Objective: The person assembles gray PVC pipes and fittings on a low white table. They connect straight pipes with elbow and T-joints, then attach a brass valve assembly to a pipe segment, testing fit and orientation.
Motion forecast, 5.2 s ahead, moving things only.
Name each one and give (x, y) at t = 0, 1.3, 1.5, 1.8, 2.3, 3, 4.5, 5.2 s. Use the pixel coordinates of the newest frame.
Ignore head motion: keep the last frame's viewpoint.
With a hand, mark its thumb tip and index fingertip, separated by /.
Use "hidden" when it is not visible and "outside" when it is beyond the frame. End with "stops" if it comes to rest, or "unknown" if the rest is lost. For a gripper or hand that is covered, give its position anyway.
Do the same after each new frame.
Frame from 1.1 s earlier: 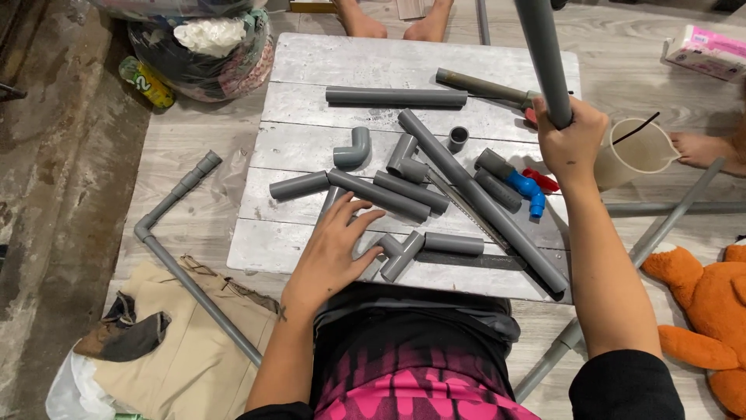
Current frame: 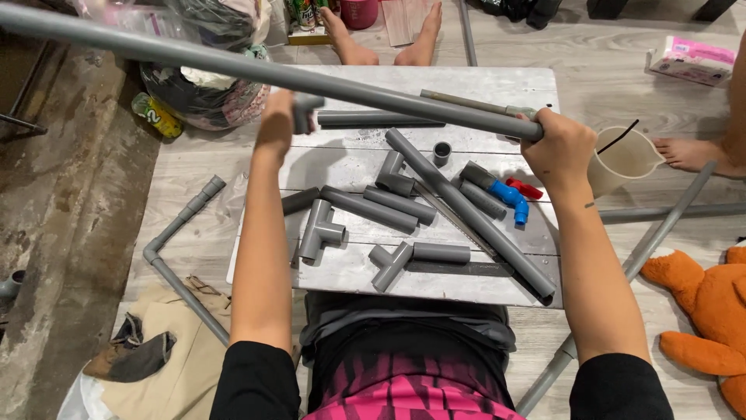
long gray PVC pipe: (268, 72) (571, 44) (582, 42) (628, 70) (613, 108) (595, 129) (583, 119) (582, 122)
gray PVC elbow fitting: (304, 111) (413, 148) (424, 153) (417, 156) (405, 150) (394, 150) (365, 133) (363, 129)
left hand: (306, 99)/(323, 105) (430, 153)/(436, 139) (444, 165)/(443, 141) (443, 172)/(442, 145) (434, 158)/(433, 136) (424, 160)/(426, 139) (397, 143)/(395, 121) (391, 136)/(383, 117)
right hand: (523, 116)/(539, 131) (490, 111)/(485, 112) (486, 117)/(479, 115) (499, 114)/(494, 113) (506, 119)/(498, 132) (495, 126)/(486, 148) (574, 95)/(550, 108) (566, 96)/(550, 120)

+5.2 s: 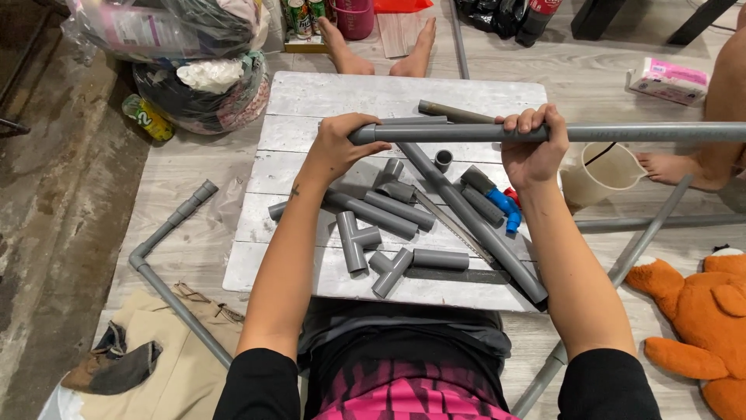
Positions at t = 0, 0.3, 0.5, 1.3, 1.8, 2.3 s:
long gray PVC pipe: (571, 132) (572, 129) (571, 128) (564, 127) (559, 127) (557, 126)
left hand: (389, 143)/(380, 124) (389, 142)/(381, 126) (394, 143)/(387, 128) (392, 139)/(384, 135) (390, 134)/(384, 139) (353, 103)/(382, 132)

